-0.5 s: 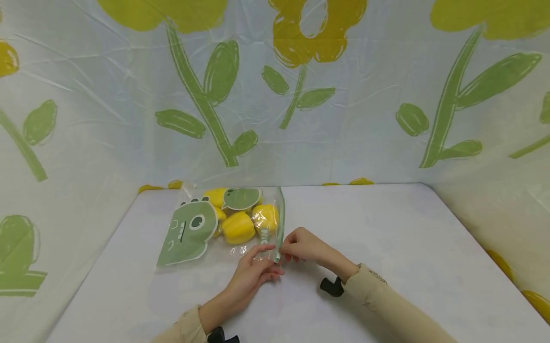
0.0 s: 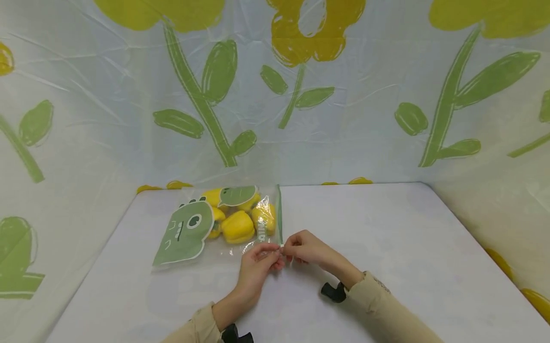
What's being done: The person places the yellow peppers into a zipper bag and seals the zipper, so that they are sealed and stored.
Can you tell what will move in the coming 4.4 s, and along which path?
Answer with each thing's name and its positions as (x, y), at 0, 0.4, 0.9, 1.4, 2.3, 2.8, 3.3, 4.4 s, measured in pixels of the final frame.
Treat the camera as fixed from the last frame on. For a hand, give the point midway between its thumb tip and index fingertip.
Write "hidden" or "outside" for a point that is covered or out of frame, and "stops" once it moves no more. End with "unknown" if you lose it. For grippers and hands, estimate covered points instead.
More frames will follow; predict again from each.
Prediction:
clear dinosaur-print zipper bag of yellow peppers: (222, 226) (221, 226) (221, 226) (221, 225) (226, 225) (227, 225) (228, 225) (273, 222)
right hand: (287, 257) (281, 251) (280, 251) (279, 231) (280, 186) (282, 207) (284, 208) (328, 203)

